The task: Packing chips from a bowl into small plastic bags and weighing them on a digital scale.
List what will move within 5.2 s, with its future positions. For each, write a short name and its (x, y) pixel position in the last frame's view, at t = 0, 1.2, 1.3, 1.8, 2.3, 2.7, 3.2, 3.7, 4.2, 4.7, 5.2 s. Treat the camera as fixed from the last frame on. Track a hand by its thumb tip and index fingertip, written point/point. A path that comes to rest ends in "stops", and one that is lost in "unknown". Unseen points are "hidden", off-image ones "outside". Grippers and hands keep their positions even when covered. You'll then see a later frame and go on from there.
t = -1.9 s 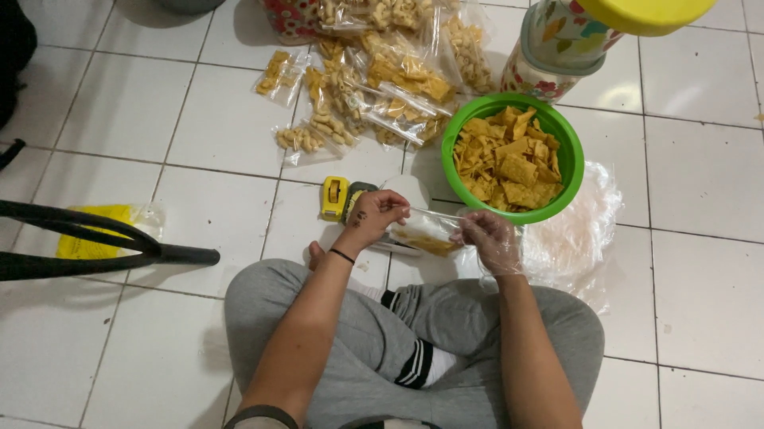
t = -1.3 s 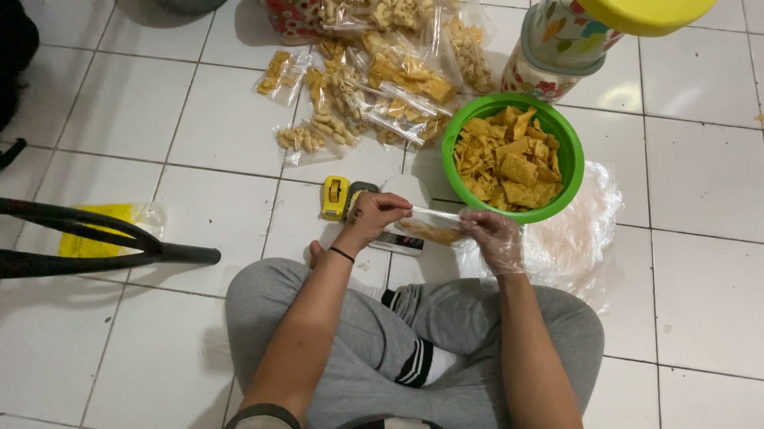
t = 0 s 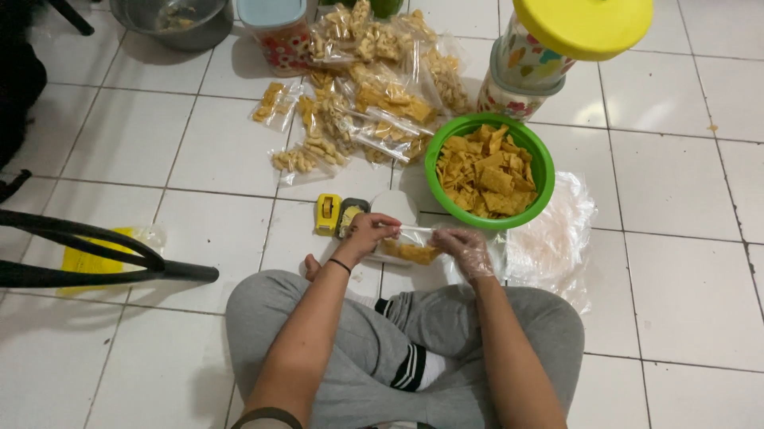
small clear bag of chips: (409, 247) (413, 252) (413, 251) (409, 256) (408, 265) (400, 266) (404, 245) (361, 182) (326, 157) (337, 168) (338, 172)
yellow tape dispenser: (326, 213) (326, 213) (326, 213) (326, 213) (326, 213) (326, 213) (330, 208) (331, 200) (330, 191) (321, 189) (324, 191)
left hand: (395, 232)/(398, 223) (389, 234)/(400, 227) (392, 236)/(400, 228) (399, 227)/(396, 221) (401, 238)/(402, 238) (387, 240)/(389, 241) (340, 228)/(327, 226) (336, 216)/(333, 220) (324, 200)/(333, 201) (322, 199)/(326, 205) (320, 199)/(327, 207)
right hand: (435, 235)/(437, 232) (433, 243)/(436, 234) (434, 243)/(438, 232) (427, 247)/(429, 248) (422, 252)/(423, 251) (416, 257)/(416, 255) (415, 243)/(415, 241) (370, 177)/(366, 177) (339, 179)/(341, 181) (334, 196)/(339, 191) (331, 196)/(339, 191)

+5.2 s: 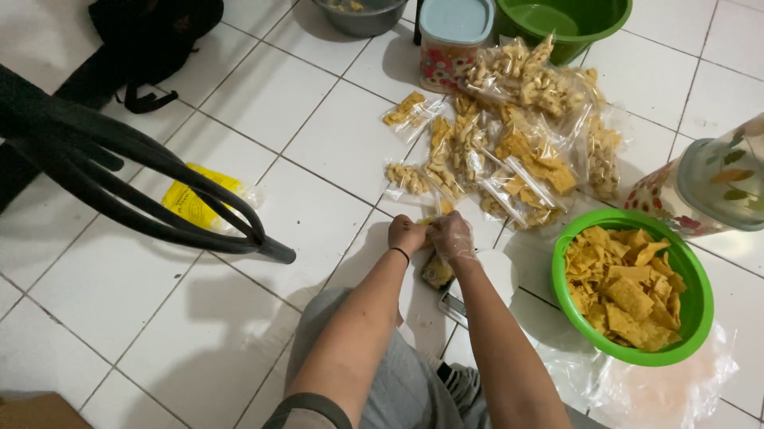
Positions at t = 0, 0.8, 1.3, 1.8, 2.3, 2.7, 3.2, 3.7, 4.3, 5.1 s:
small clear bag of chips: (444, 205) (444, 202) (444, 200) (442, 199) (444, 201) (443, 201) (457, 208) (486, 293) (485, 351) (502, 335)
yellow tape dispenser: (426, 223) (423, 231) (419, 229) (418, 228) (418, 226) (419, 227) (429, 229) (424, 240) stops
left hand: (415, 225)/(418, 235) (415, 226)/(403, 219) (405, 225)/(404, 222) (401, 223)/(400, 224) (399, 229)/(398, 232) (401, 229)/(398, 233) (401, 224)/(403, 227) (474, 282)/(473, 280) (483, 332)/(482, 332) (499, 317)/(499, 315)
right hand: (427, 227)/(436, 224) (431, 225)/(435, 221) (429, 225)/(434, 222) (429, 223)/(431, 219) (431, 223)/(431, 218) (430, 224)/(431, 221) (463, 220)/(457, 220) (498, 294)/(496, 282) (500, 340)/(501, 337) (513, 324)/(517, 318)

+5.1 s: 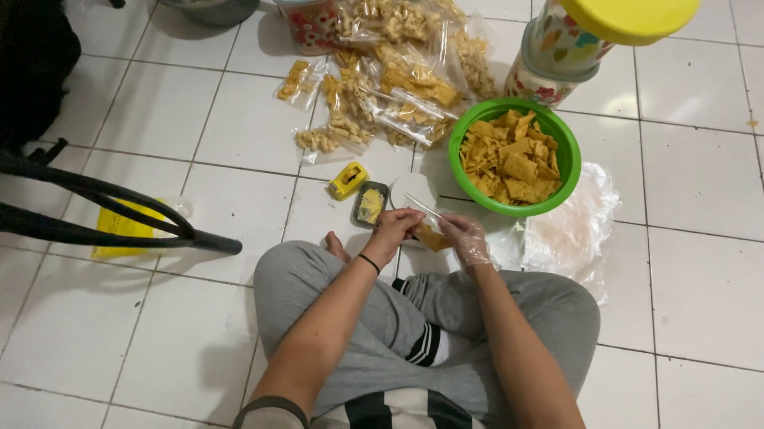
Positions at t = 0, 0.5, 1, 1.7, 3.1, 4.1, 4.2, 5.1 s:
small clear bag of chips: (431, 231) (429, 233) (431, 236) (435, 241) (427, 240) (427, 252) (429, 252) (413, 234)
left hand: (422, 216)/(424, 216) (426, 220)/(426, 222) (424, 222)/(425, 223) (423, 226)/(424, 228) (425, 220)/(425, 221) (423, 238)/(425, 241) (424, 238)/(425, 243) (403, 218)/(405, 222)
right hand: (436, 218)/(441, 214) (430, 225)/(433, 220) (439, 225)/(437, 217) (438, 234)/(432, 225) (445, 228)/(450, 223) (430, 247)/(433, 245) stops

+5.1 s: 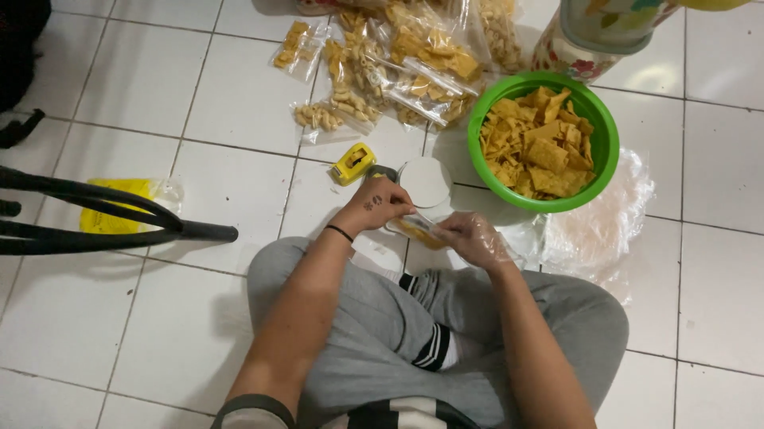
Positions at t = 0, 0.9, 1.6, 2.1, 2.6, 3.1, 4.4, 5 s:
small clear bag of chips: (420, 231) (435, 88) (411, 134) stops
yellow tape dispenser: (352, 163) (352, 163) (352, 163) (352, 163) (358, 148) (362, 157) (357, 166) (357, 166)
green bowl of chips: (543, 142) (543, 142) (543, 142) (531, 143) (515, 131) stops
left hand: (409, 207)/(411, 212) (403, 159)/(400, 149) (404, 168)/(400, 161) (401, 174)/(395, 170) (361, 147)/(348, 135) (366, 169)/(347, 156) (501, 243)/(488, 234) (549, 215)/(543, 213)
right hand: (437, 238)/(438, 234) (445, 101)/(447, 94) (497, 92)/(502, 75) (576, 151)/(611, 142) (559, 166)/(599, 143) (534, 183)/(552, 157) (524, 257)/(546, 219) (579, 232)/(598, 221)

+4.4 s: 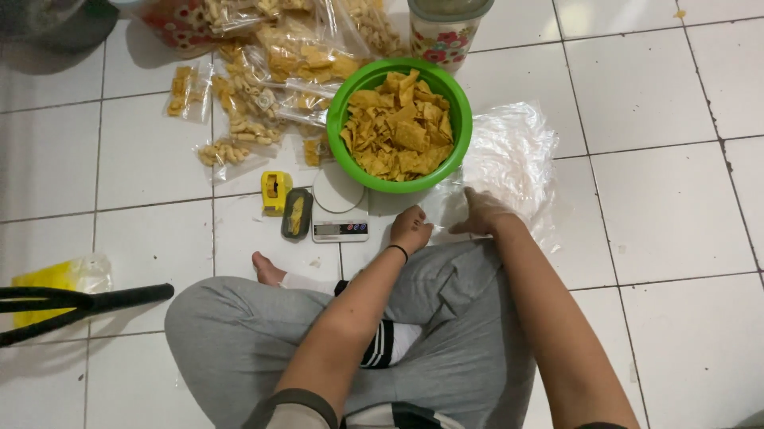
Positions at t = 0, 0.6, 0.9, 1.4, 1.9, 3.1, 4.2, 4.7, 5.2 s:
empty clear plastic bag: hidden (489, 197) (491, 195) (464, 203) (350, 208) (372, 224) (355, 205) (348, 206) (359, 208)
left hand: (430, 223)/(420, 218) (462, 187)/(459, 185) (469, 184)/(468, 186) (426, 171)/(434, 176) (293, 184)/(296, 173) (369, 231)/(362, 226) (337, 210)/(336, 226) (340, 211)/(339, 229) (359, 220)/(352, 233)
right hand: (450, 231)/(466, 190) (498, 195)/(515, 181) (514, 176)/(514, 175) (484, 171)/(484, 171) (382, 213)/(385, 211) (376, 211)/(372, 224) (365, 214)/(371, 200) (348, 228)/(345, 219) (358, 211)/(371, 208)

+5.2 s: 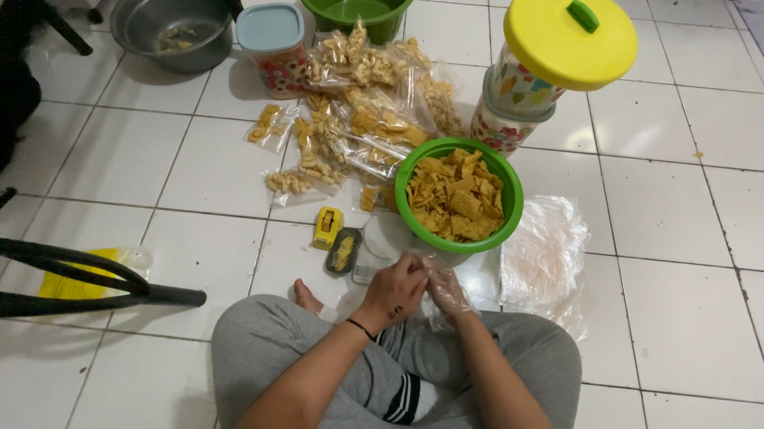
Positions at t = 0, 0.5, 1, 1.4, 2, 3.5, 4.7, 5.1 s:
empty clear plastic bag: (420, 265) (418, 272) (415, 271) (414, 271) (416, 262) (412, 278) (414, 239) (415, 232)
left hand: (429, 275)/(417, 285) (427, 276)/(415, 289) (434, 289)/(425, 294) (440, 300)/(429, 306) (394, 239)/(392, 245) (392, 247)/(402, 250) (365, 227)/(383, 230) (364, 227)/(376, 227)
right hand: (415, 267)/(421, 267) (434, 267)/(419, 257) (407, 298)/(411, 253) (413, 272)/(401, 254) (427, 255)/(404, 268) (394, 307)/(388, 257) (433, 272)/(430, 249) (486, 212)/(494, 200)

